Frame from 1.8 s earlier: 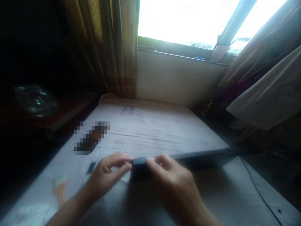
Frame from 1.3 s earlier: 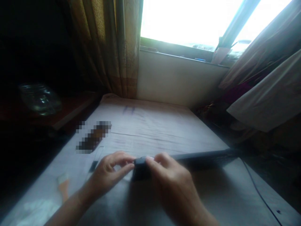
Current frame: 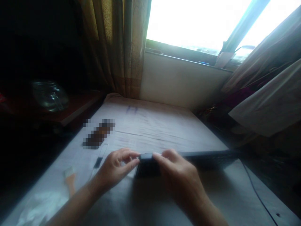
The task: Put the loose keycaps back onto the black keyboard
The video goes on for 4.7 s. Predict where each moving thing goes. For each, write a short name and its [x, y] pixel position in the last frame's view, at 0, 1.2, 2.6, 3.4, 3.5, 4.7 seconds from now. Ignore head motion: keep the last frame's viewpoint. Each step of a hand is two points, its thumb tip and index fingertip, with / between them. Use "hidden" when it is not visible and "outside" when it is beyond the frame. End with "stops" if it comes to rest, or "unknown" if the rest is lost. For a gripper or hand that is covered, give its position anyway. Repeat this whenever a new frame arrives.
small pink cleaning cloth: [157, 154] [157, 156] hidden hidden hidden [152, 166]
left hand: [137, 160]/[140, 159] [140, 163]/[140, 162] [141, 163]/[144, 158] [143, 171]/[144, 172] [142, 171]/[144, 172] [140, 171]/[139, 173]
right hand: [164, 160]/[153, 156] [163, 164]/[157, 165] [184, 159]/[177, 160] [185, 153]/[177, 152] [185, 153]/[177, 151] [151, 158]/[150, 160]

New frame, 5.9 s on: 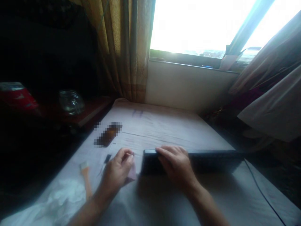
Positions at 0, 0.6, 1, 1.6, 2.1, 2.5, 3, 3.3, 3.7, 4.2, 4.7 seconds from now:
black wired keyboard: [192, 163] [189, 163] [189, 162] [187, 162] [191, 161] [190, 162] [191, 163] [185, 158] [181, 157] [180, 156] [185, 159]
small pink cleaning cloth: [147, 170] [140, 173] [141, 174] [141, 181] [144, 169] [141, 177] [139, 187] [139, 186] [138, 184] [143, 179] [181, 178]
right hand: [162, 155]/[156, 150] [162, 156]/[156, 152] [162, 156]/[156, 152] [162, 155]/[156, 150] [162, 155]/[156, 150] [162, 155]/[157, 151] [161, 154]/[156, 149] [156, 145]/[153, 141] [151, 142]/[151, 145] [154, 164]/[149, 157] [184, 166]/[178, 160]

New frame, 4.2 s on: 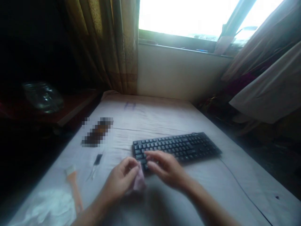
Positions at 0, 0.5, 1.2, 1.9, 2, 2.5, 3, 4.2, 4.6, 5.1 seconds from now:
black wired keyboard: [176, 149] [180, 152] [179, 153] [178, 142] [178, 140] [171, 138] [173, 135] [173, 135] stops
small pink cleaning cloth: [138, 178] [177, 171] [202, 166] [184, 142] [182, 139] [175, 134] [154, 149] hidden hidden hidden
left hand: [139, 166]/[138, 169] [141, 170]/[143, 147] [134, 174]/[137, 141] unknown
right hand: [149, 161]/[144, 153] [180, 159]/[174, 153] [204, 155]/[198, 158] [184, 132]/[180, 133] [181, 128]/[177, 130] [173, 122]/[171, 125] [154, 140]/[150, 139] [148, 144]/[142, 142] [143, 146]/[138, 144] [150, 144]/[144, 141]

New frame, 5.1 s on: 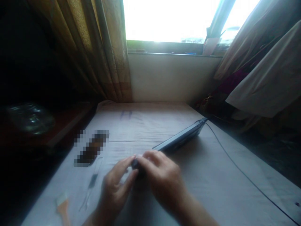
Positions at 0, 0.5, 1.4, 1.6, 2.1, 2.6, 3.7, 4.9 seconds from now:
black wired keyboard: [172, 146] [171, 146] [171, 147] [171, 147] [171, 150] [164, 167] [158, 162] [156, 163]
left hand: [134, 170]/[134, 159] [137, 167]/[137, 158] [131, 166]/[131, 152] [140, 160]/[138, 148] [140, 163]/[143, 156] [130, 181]/[132, 169] [151, 165]/[149, 154] [147, 164]/[148, 155]
right hand: [145, 161]/[139, 158] [152, 155]/[146, 154] [155, 152]/[148, 149] [155, 152]/[148, 149] [159, 153]/[153, 152] [182, 161]/[173, 157] [184, 155]/[172, 149] [207, 145]/[194, 142]

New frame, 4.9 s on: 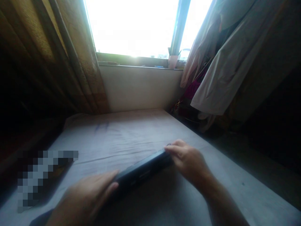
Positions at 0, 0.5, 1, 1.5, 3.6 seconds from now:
right hand: [173, 151]/[164, 149] [180, 147]/[172, 145] [184, 144]/[177, 143] [175, 148]/[167, 148] [180, 145]/[176, 146]

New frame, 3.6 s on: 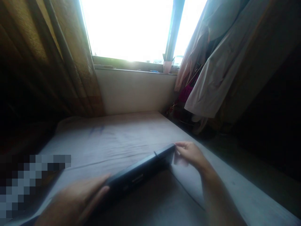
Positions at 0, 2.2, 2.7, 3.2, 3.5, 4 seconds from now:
black wired keyboard: [121, 183] hidden hidden hidden [132, 207] [132, 207]
small pink cleaning cloth: [178, 157] hidden [177, 161] [178, 159] [176, 164] [179, 169]

